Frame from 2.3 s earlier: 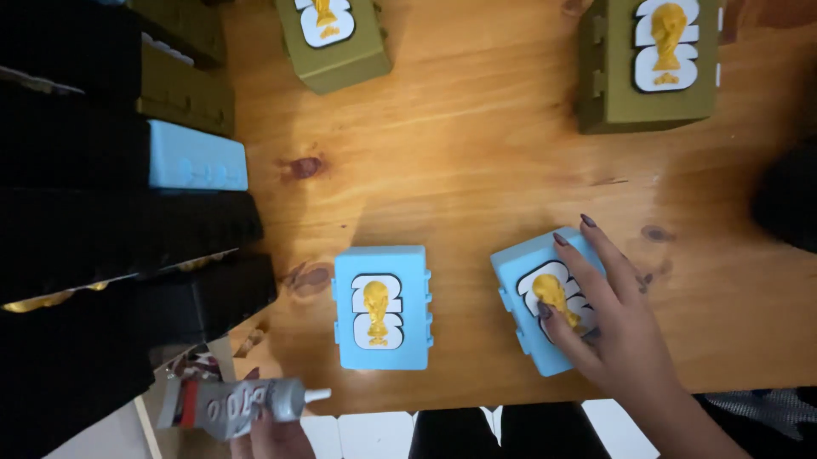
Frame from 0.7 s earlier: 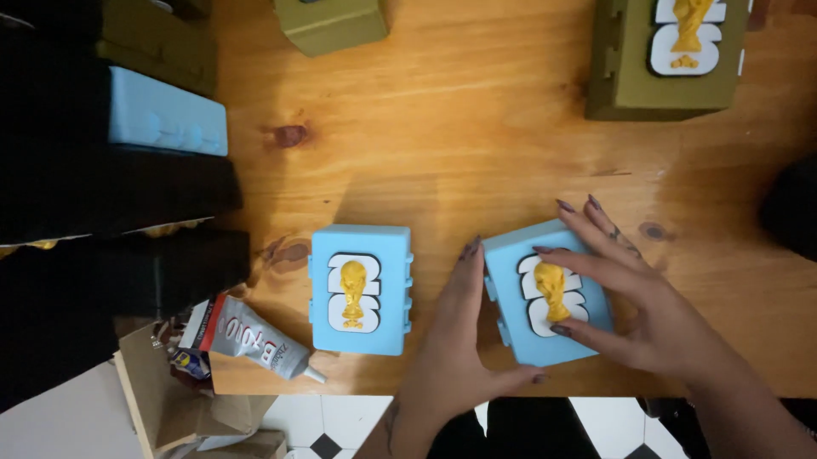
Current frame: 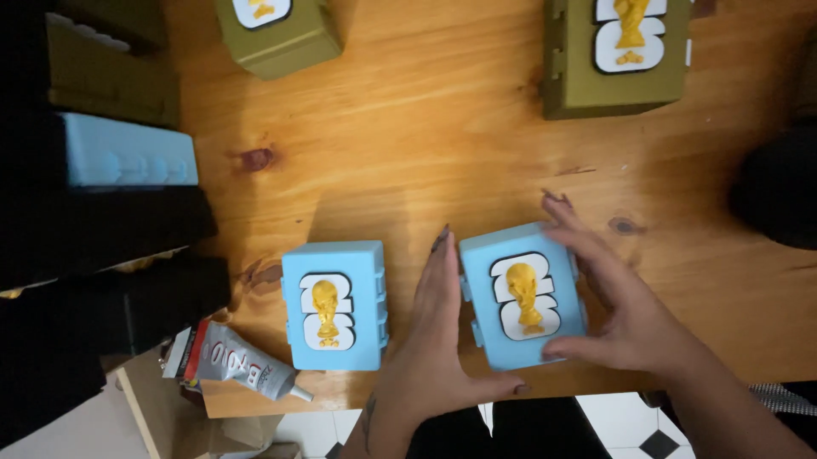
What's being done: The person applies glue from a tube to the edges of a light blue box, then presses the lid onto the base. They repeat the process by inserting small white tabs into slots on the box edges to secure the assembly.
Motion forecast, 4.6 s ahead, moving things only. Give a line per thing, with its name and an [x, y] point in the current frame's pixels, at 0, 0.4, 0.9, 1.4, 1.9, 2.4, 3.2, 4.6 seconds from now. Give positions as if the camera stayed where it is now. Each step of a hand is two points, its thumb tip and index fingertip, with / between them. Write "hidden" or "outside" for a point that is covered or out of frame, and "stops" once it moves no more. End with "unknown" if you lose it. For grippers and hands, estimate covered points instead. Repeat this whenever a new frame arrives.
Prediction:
light blue plastic box: [521, 295] [524, 300] [531, 317] [536, 312] [526, 321] [518, 314] [526, 307] outside
light blue plastic box: [334, 305] [334, 305] [334, 305] [334, 305] [334, 305] [334, 305] [334, 305] [366, 268]
white and gold trophy emblem: [525, 296] [528, 303] [534, 315] [536, 310] [530, 319] [521, 319] [527, 309] outside
left hand: [522, 386]/[449, 244] [530, 360]/[506, 269] [540, 357]/[525, 283] [539, 412]/[451, 267] [542, 364]/[514, 283] [534, 358]/[512, 288] [528, 346]/[518, 292] [330, 304]/[335, 281]
right hand: [545, 354]/[543, 242] [557, 346]/[549, 266] [547, 350]/[536, 282] [564, 399]/[594, 273] [528, 379]/[533, 278] [522, 372]/[529, 274] [536, 345]/[532, 290] outside

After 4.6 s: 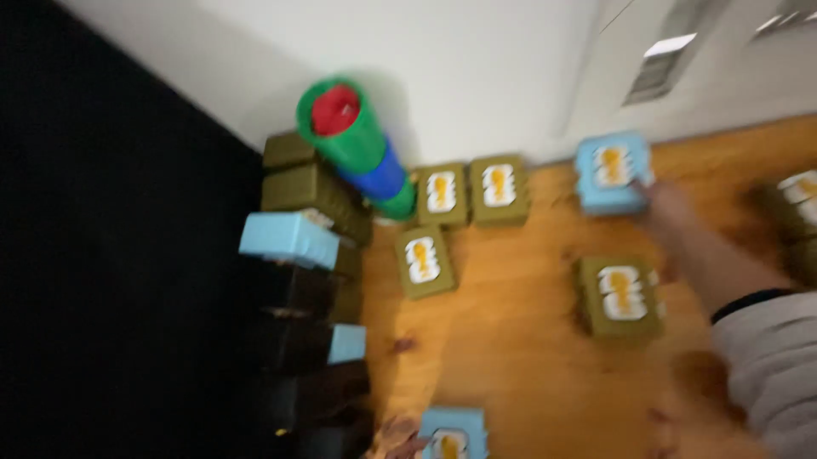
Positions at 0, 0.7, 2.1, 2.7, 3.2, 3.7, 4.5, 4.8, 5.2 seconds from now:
light blue plastic box: [613, 173] [618, 241] stops
light blue plastic box: [453, 436] [538, 454] outside [650, 455] [653, 447] [648, 445] [644, 450] [643, 448] outside
white and gold trophy emblem: [613, 166] [605, 198] [605, 198] hidden hidden hidden hidden hidden hidden
small white latch tab: hidden hidden outside outside outside [677, 450] [654, 456] [651, 443] [647, 445]
left hand: outside/[431, 443] outside/[540, 404] [682, 457]/[669, 429] [640, 433]/[639, 409] [646, 425]/[635, 406] [642, 426]/[634, 404] [639, 430]/[632, 407] [637, 426]/[624, 405] [643, 422]/[621, 406]
right hand: [632, 184]/[635, 184] outside outside outside/[669, 445] outside outside/[663, 447] outside [657, 452]/[617, 411] [654, 449]/[617, 420]

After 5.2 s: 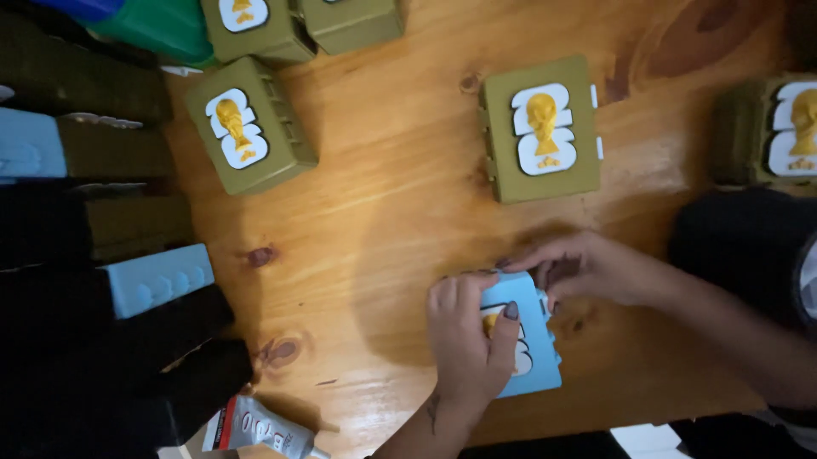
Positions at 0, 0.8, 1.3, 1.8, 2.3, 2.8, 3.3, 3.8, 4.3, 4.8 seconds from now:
light blue plastic box: [514, 334] [499, 328] [498, 331] [501, 326] [511, 329] [511, 328] [511, 324] [515, 324] [520, 324] [548, 330]
small white latch tab: [544, 301] [556, 291] [556, 286] [549, 282] [553, 298] [557, 293] [556, 293] [555, 296] [557, 301] [571, 346]
left hand: [517, 309]/[498, 280] [496, 304]/[487, 273] [497, 305]/[488, 275] [509, 299]/[495, 273] [517, 304]/[496, 275] [516, 306]/[501, 273] [517, 304]/[502, 270] [520, 305]/[498, 272] [520, 307]/[508, 271] [528, 320]/[531, 269]
right hand: [552, 303]/[510, 275] [559, 288]/[563, 299] [563, 287]/[556, 294] [555, 292]/[550, 283] [561, 297]/[524, 265] [561, 296]/[568, 315] [561, 297]/[558, 306] [563, 301]/[525, 270] [560, 304]/[547, 266] [578, 344]/[573, 364]

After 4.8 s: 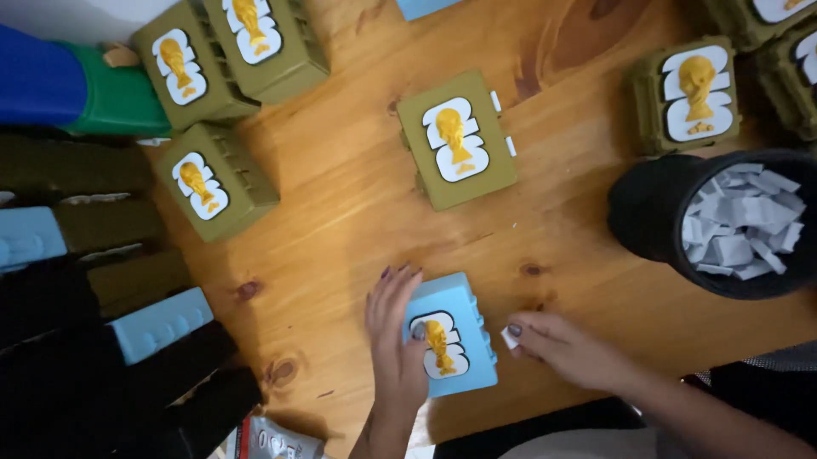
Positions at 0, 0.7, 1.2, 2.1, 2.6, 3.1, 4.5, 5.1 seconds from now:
light blue plastic box: [448, 335] [424, 327] [415, 330] [422, 326] [424, 323] [426, 322] [420, 361] [422, 345]
small white latch tab: [509, 337] [507, 339] [490, 336] [476, 336] [483, 335] [483, 336] [460, 369] [462, 350]
left hand: [427, 330]/[427, 281] [427, 333]/[418, 280] [423, 330]/[412, 280] [418, 324]/[403, 279] [418, 316]/[404, 275] [422, 321]/[410, 274] [412, 349]/[399, 302] [381, 351]/[383, 293]
right hand: [514, 333]/[515, 353] [508, 350]/[502, 350] [493, 340]/[499, 347] [488, 342]/[436, 257] [491, 337]/[443, 264] [495, 343]/[463, 269] [465, 326]/[428, 297] [497, 309]/[417, 300]

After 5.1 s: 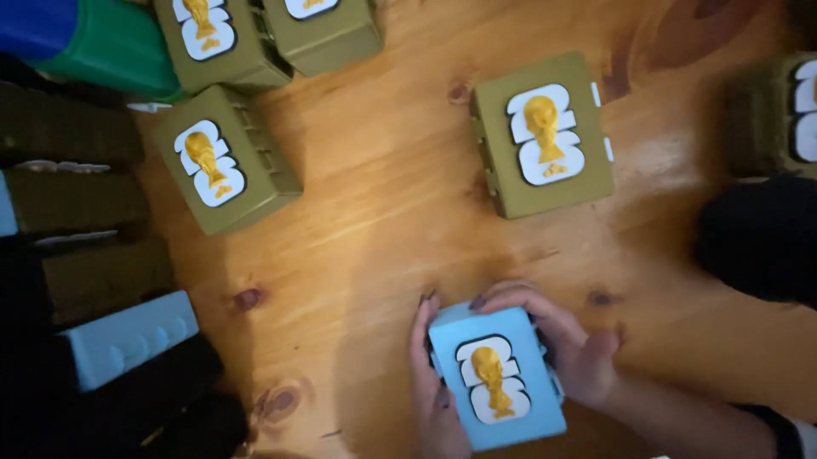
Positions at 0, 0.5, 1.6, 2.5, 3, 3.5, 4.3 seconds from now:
light blue plastic box: [495, 374] [535, 421] [481, 362] [480, 365] [461, 359] stops
small white latch tab: [557, 384] hidden hidden [537, 364] [536, 359] [540, 356] [548, 355]
left hand: [448, 378]/[431, 308] [473, 391]/[482, 384] [449, 347]/[427, 313] [449, 351]/[443, 309] [436, 339]/[431, 305] [440, 342]/[430, 304] [458, 349]/[432, 303]
right hand: [619, 339]/[484, 320] [549, 398]/[539, 380] [544, 365]/[541, 369] [542, 368]/[559, 387] [552, 369]/[571, 389] [548, 364]/[570, 387] [552, 361]/[573, 388]

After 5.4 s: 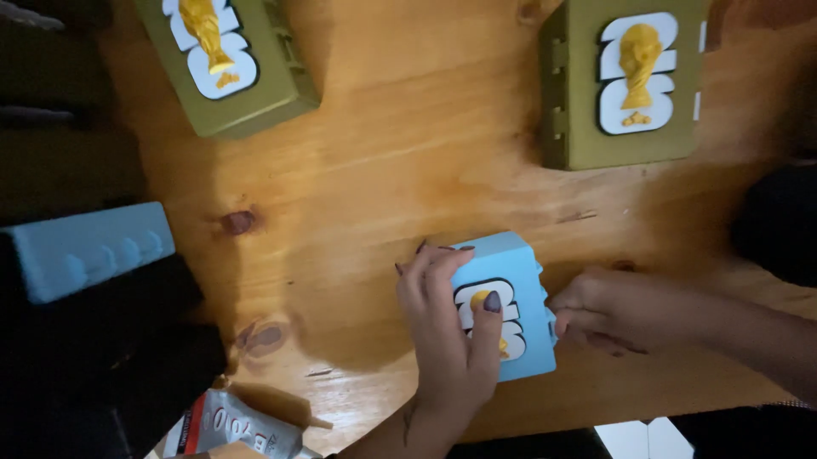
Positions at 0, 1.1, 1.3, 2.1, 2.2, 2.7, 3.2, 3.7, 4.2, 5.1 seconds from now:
light blue plastic box: [499, 309] [545, 382] [542, 379] [499, 350] [489, 343] [483, 322] [491, 319] [495, 318] [487, 329] [483, 322]
small white latch tab: [553, 325] [564, 351] [563, 348] [566, 360] [554, 353] [551, 332] [557, 336] [563, 334] [553, 348] [546, 343]
left hand: [492, 302]/[473, 252] [513, 314]/[523, 292] [506, 314]/[519, 294] [429, 322]/[427, 273] [429, 356]/[407, 277] [465, 335]/[427, 274] [488, 327]/[440, 269] [490, 320]/[442, 266] [479, 329]/[437, 267] [477, 324]/[436, 267]
right hand: [555, 330]/[588, 350] [575, 358]/[559, 356] [570, 356]/[552, 346] [569, 381]/[538, 248] [561, 376]/[532, 241] [574, 343]/[496, 244] [577, 351]/[497, 244] [549, 287]/[498, 251] [574, 376]/[521, 235] [572, 274]/[563, 218]

